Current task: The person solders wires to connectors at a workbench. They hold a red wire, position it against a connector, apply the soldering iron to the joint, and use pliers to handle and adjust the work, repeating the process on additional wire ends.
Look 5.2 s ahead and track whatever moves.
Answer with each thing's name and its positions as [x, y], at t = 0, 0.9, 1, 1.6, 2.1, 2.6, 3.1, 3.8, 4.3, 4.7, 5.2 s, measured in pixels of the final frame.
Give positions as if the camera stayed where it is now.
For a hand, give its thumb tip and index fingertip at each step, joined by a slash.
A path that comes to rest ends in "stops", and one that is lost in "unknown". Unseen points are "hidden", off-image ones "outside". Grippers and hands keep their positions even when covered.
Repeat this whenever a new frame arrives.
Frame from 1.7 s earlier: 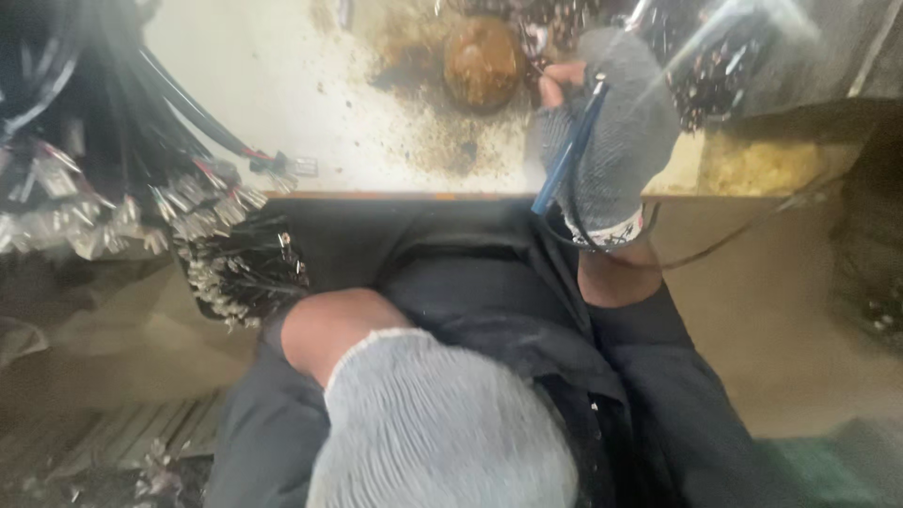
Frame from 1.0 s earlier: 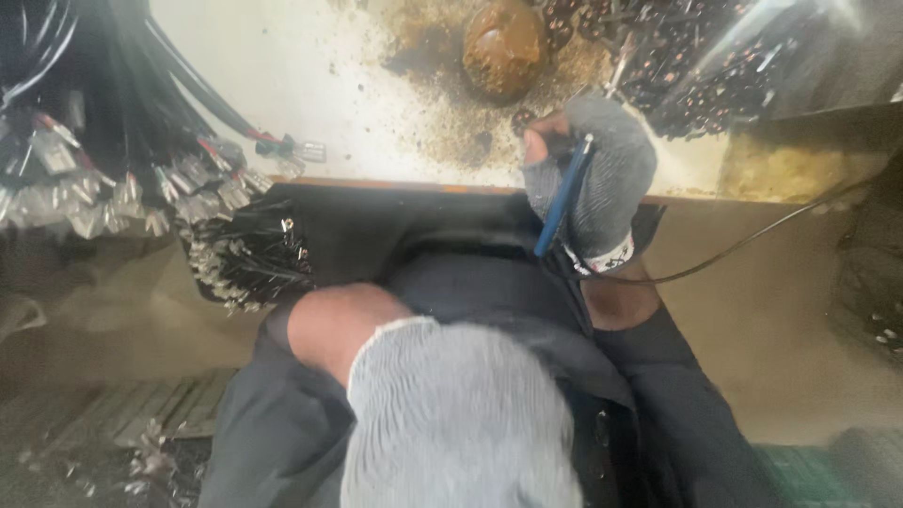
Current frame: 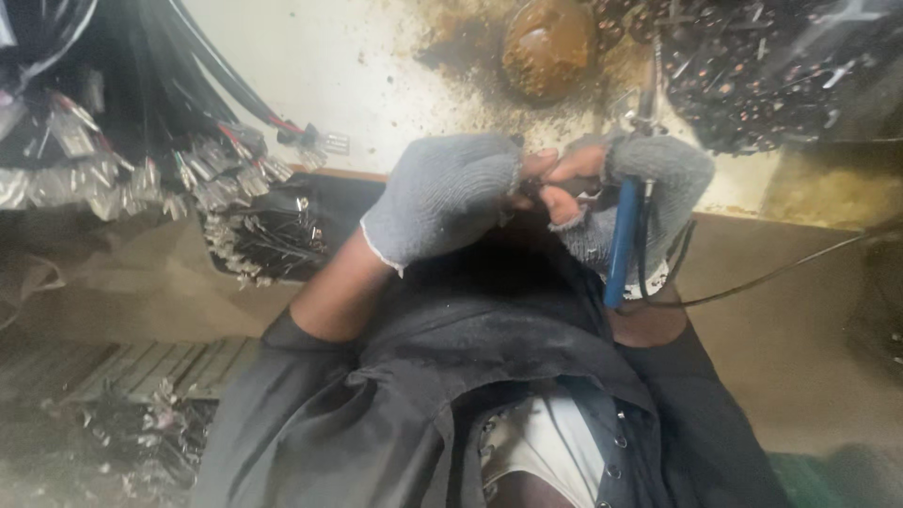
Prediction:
blue-handled soldering iron: [634, 181] [614, 205] [607, 205] [640, 193] [636, 210] [539, 200] [592, 190] [652, 184] [592, 162] [598, 163] [701, 201]
small round black connector: [531, 185] [528, 180] [527, 175] [539, 176] [532, 201] [509, 200] [514, 185] [540, 135] [525, 140] stops
left hand: [521, 201]/[555, 153] [529, 197]/[545, 151] [525, 186]/[548, 141] [523, 192]/[543, 140] [529, 206]/[518, 188] [508, 226]/[493, 201] [496, 228]/[496, 204] [513, 183]/[513, 169] [115, 21]/[77, 21] unknown
right hand: [542, 190]/[556, 174] [540, 181]/[554, 179] [535, 184]/[544, 177] [542, 188]/[559, 189] [542, 228]/[553, 216] [481, 204]/[501, 172] [546, 183]/[548, 164] [571, 174]/[590, 170] [523, 145]/[560, 130] [533, 146]/[565, 126] [602, 192]/[614, 174]

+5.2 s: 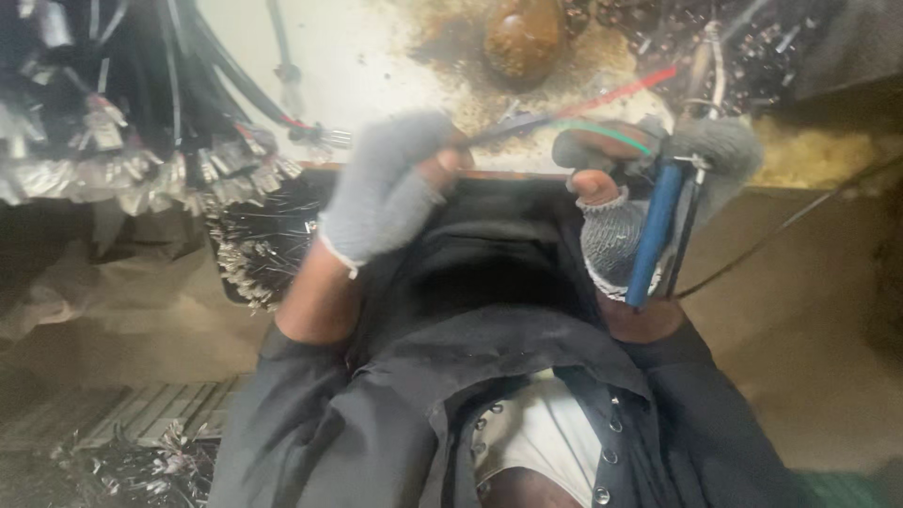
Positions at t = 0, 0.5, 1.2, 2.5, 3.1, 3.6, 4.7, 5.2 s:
blue-handled soldering iron: [677, 162] [620, 186] [641, 181] [649, 158] [575, 155] [574, 165] [578, 224] [568, 233]
black cable with red, green and white wires: [501, 131] [492, 197] [484, 195] [467, 183] [468, 79] [466, 146] [506, 157] [513, 156]
left hand: [454, 151]/[457, 163] [504, 213]/[503, 152] [498, 224]/[511, 174] [500, 162]/[490, 165] [490, 87]/[465, 75] [494, 153]/[470, 140] [506, 163]/[495, 150] [506, 168]/[495, 152]
right hand: [586, 163]/[596, 149] [545, 193]/[556, 180] [536, 195]/[553, 185] [548, 167]/[563, 159] [518, 146]/[534, 125] [484, 159]/[524, 121] [555, 223]/[560, 200] [550, 214]/[556, 231]

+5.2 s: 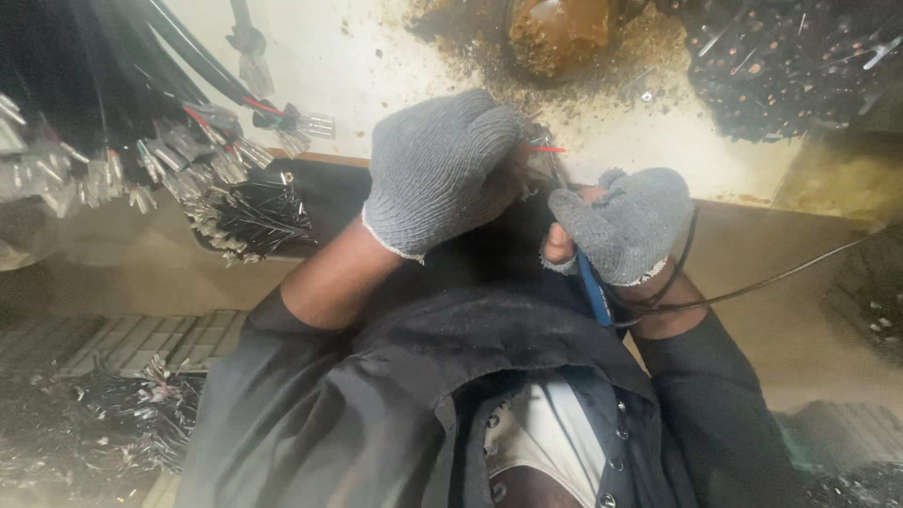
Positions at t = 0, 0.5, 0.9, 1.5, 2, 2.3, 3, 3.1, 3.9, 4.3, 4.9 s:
blue-handled soldering iron: [577, 233] [582, 243] [576, 233] [691, 180] [659, 168] [665, 187] [699, 168] [693, 154] [689, 168] [677, 208] [607, 179]
small round black connector: [538, 141] [536, 140] [538, 140] [539, 137] [553, 148] [556, 111] [506, 1] outside [498, 44] [569, 175] [535, 155]
black cable with red, green and white wires: [528, 150] [534, 153] [532, 149] [527, 146] [535, 172] [543, 184] [476, 126] [444, 58] [468, 115] [501, 197] [515, 148]
left hand: [518, 161]/[508, 145] [522, 163]/[504, 149] [523, 170]/[515, 146] [515, 134]/[505, 141] [529, 179]/[526, 159] [537, 189]/[520, 172] [503, 133]/[480, 141] [480, 86]/[460, 82] [491, 123]/[461, 127] [531, 239]/[512, 222] [519, 153]/[496, 153]
right hand: [560, 210]/[564, 228] [560, 226]/[565, 209] [566, 217]/[564, 226] [640, 193]/[603, 189] [558, 176]/[577, 159] [556, 188]/[573, 182] [578, 171]/[599, 193] [582, 154]/[603, 183] [585, 148]/[597, 148] [546, 206]/[592, 160] [539, 153]/[551, 130]

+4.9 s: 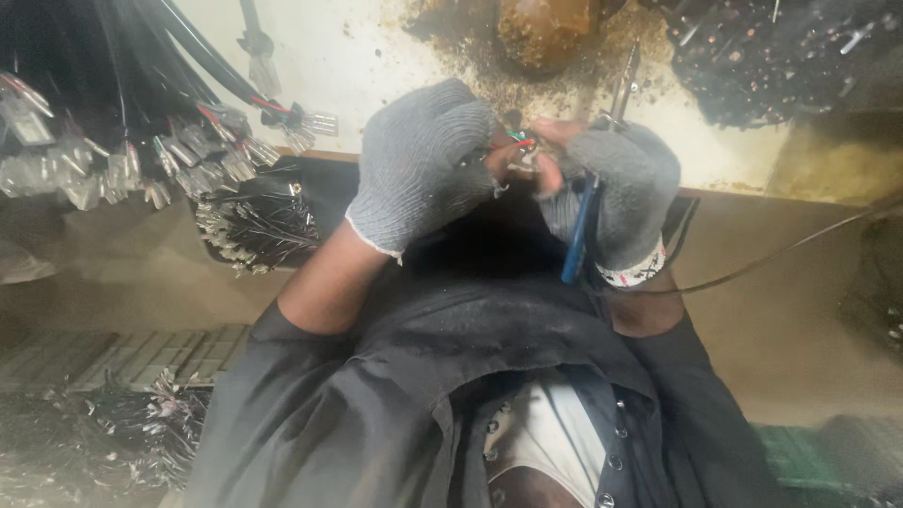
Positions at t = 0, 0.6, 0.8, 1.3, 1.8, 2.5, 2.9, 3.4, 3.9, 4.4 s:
blue-handled soldering iron: [597, 169] [592, 171] [592, 169] [585, 222] [569, 230] [572, 237] [578, 229] [616, 199] [694, 113] [600, 232]
left hand: [513, 149]/[490, 149] [518, 149]/[488, 148] [517, 148]/[490, 145] [515, 143]/[486, 149] [515, 151]/[490, 151] [507, 155]/[488, 154] [513, 145]/[490, 151] [510, 140]/[490, 148] [526, 138]/[505, 137] [523, 140]/[492, 148]
right hand: [531, 146]/[541, 124] [523, 159]/[539, 126] [528, 165]/[536, 127] [547, 222]/[561, 192] [559, 215]/[559, 220] [559, 219]/[558, 233] [554, 211]/[564, 212] [599, 227]/[587, 200] [634, 108]/[648, 77] [570, 229]/[580, 214]

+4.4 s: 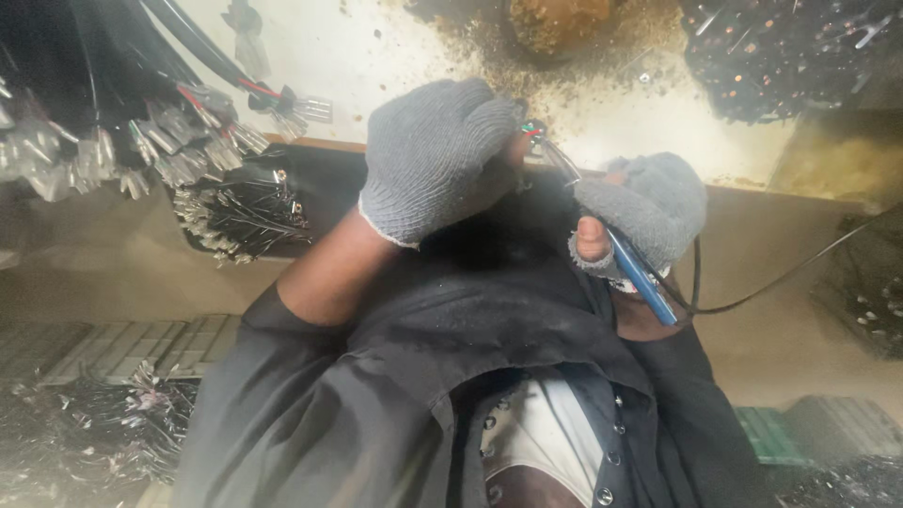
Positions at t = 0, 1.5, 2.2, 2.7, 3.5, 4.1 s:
blue-handled soldering iron: [604, 226] [672, 104] [661, 147] [634, 152] [562, 149] [664, 193]
black cable with red, green and white wires: [523, 131] [523, 123] [444, 172] hidden hidden hidden
small round black connector: hidden [598, 93] [569, 131] [559, 152] [550, 119] [564, 119]
left hand: [528, 129]/[495, 137] [531, 126]/[501, 125] [410, 212]/[411, 173] [564, 44]/outside outside [449, 266]/[473, 214]
right hand: [575, 223]/[583, 206] [618, 57]/[626, 59] [561, 144]/[598, 138] [567, 142]/[596, 124] [534, 164]/[539, 172] [552, 212]/[570, 197]

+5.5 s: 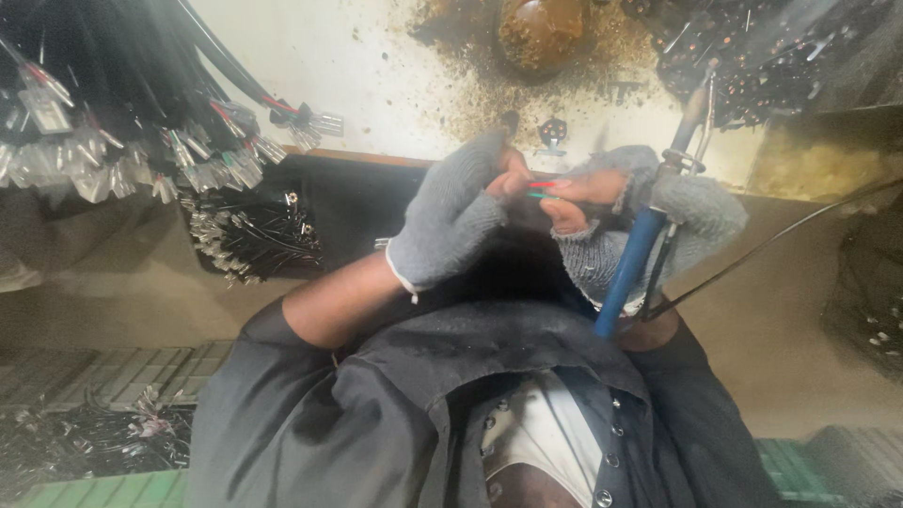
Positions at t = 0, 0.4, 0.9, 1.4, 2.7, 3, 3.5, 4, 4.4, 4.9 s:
blue-handled soldering iron: [657, 205] [655, 190] [644, 194] [634, 178] [597, 154] [598, 158] [612, 191] [585, 232] stops
small round black connector: [553, 133] [553, 133] [553, 133] [553, 133] [547, 137] [534, 146] [521, 147] stops
black cable with red, green and white wires: [519, 189] [510, 196] [496, 201] [492, 192] [460, 59] [460, 58] [485, 158] [501, 160] [510, 162] [511, 163]
left hand: [520, 180]/[515, 189] [527, 205]/[530, 182] [519, 219]/[510, 199] [514, 203]/[516, 186] [505, 59]/[468, 60] [503, 59]/[464, 59] [498, 169]/[488, 153] [502, 172]/[498, 148] [501, 173]/[499, 152] [506, 175]/[494, 156]
right hand: [549, 200]/[560, 192] [552, 197]/[567, 190] [556, 201]/[561, 197] [554, 173]/[559, 169] [558, 138]/[539, 114] [542, 147]/[560, 130] [551, 203]/[568, 177] [559, 224]/[565, 208] [556, 227]/[560, 211] [552, 218]/[557, 201]

